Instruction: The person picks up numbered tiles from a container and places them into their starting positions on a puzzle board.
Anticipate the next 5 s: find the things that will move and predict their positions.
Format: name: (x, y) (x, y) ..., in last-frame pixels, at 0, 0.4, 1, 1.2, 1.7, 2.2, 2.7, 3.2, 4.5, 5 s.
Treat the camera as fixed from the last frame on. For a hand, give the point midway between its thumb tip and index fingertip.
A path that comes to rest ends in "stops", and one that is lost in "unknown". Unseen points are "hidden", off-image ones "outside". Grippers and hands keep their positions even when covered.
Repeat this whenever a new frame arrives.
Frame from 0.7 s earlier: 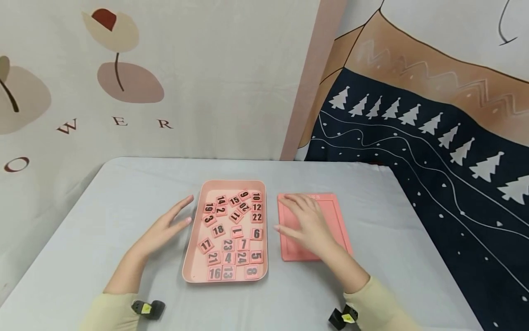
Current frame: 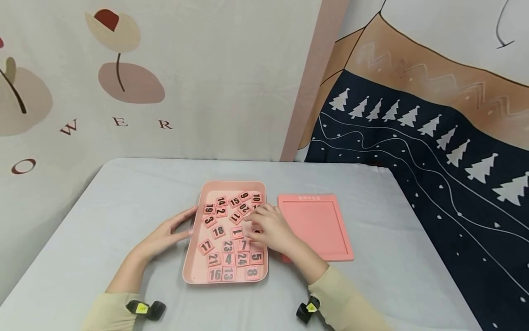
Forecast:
pink number 1 tile: (237, 232) (237, 232) (237, 232) (238, 233) (241, 223) (262, 213) (287, 204) stops
right hand: (237, 227) (235, 231) (233, 233) (234, 234) (236, 227) (256, 218) (281, 208) (285, 210) (284, 208) (276, 208)

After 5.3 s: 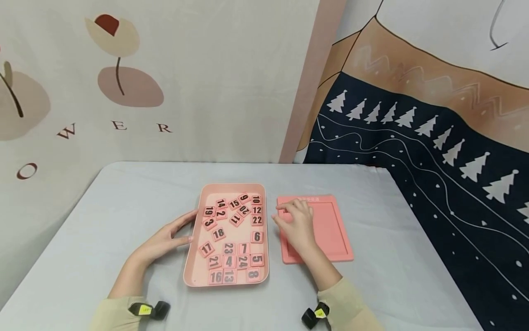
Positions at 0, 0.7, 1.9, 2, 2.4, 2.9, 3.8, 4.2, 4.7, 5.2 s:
right hand: (267, 212) (246, 231) (223, 260) (223, 259) (220, 243) (217, 221) (215, 218) stops

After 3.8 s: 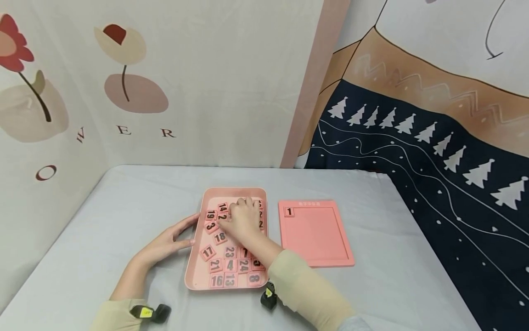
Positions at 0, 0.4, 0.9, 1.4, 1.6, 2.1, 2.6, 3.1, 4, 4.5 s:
pink number 2 tile: (223, 217) (223, 217) (223, 215) (224, 214) (224, 213) (226, 215) (225, 217) (233, 217) (286, 208) (299, 208)
right hand: (216, 221) (218, 219) (217, 216) (216, 218) (217, 218) (220, 220) (217, 220) (226, 218) (278, 209) (293, 209)

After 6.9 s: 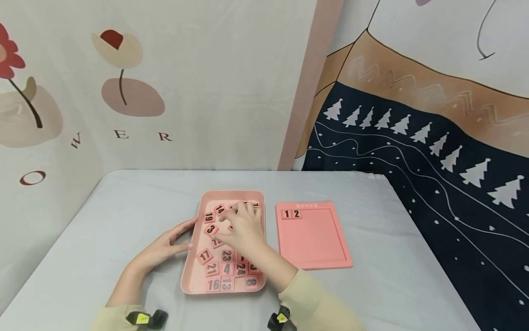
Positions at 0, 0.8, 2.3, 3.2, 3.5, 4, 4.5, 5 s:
pink number 3 tile: (211, 229) (211, 229) (228, 219) (291, 221) (304, 219) (310, 216) stops
right hand: (208, 229) (203, 232) (223, 224) (286, 224) (299, 222) (305, 218) (301, 215) (302, 212)

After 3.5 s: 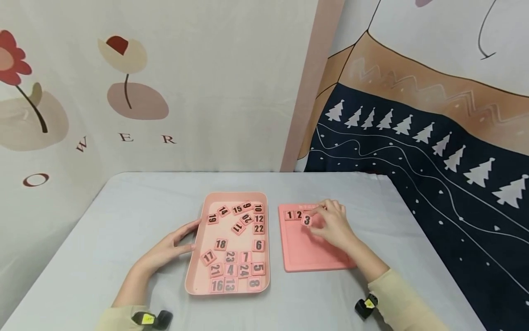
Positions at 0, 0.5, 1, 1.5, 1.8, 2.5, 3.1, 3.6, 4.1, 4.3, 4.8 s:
right hand: (302, 223) (307, 219) (304, 215) (305, 213) (297, 214) (254, 244) (229, 268) (226, 270) (229, 271) stops

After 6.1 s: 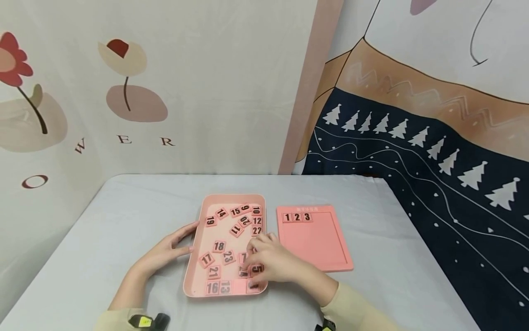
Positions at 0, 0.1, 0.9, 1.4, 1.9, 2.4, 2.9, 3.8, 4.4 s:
pink number 4 tile: (239, 287) (239, 287) (236, 286) (237, 281) (244, 269) (247, 261) (246, 260) (246, 260) (254, 252)
right hand: (238, 279) (236, 283) (232, 289) (229, 280) (236, 266) (240, 258) (239, 258) (240, 263) (247, 255)

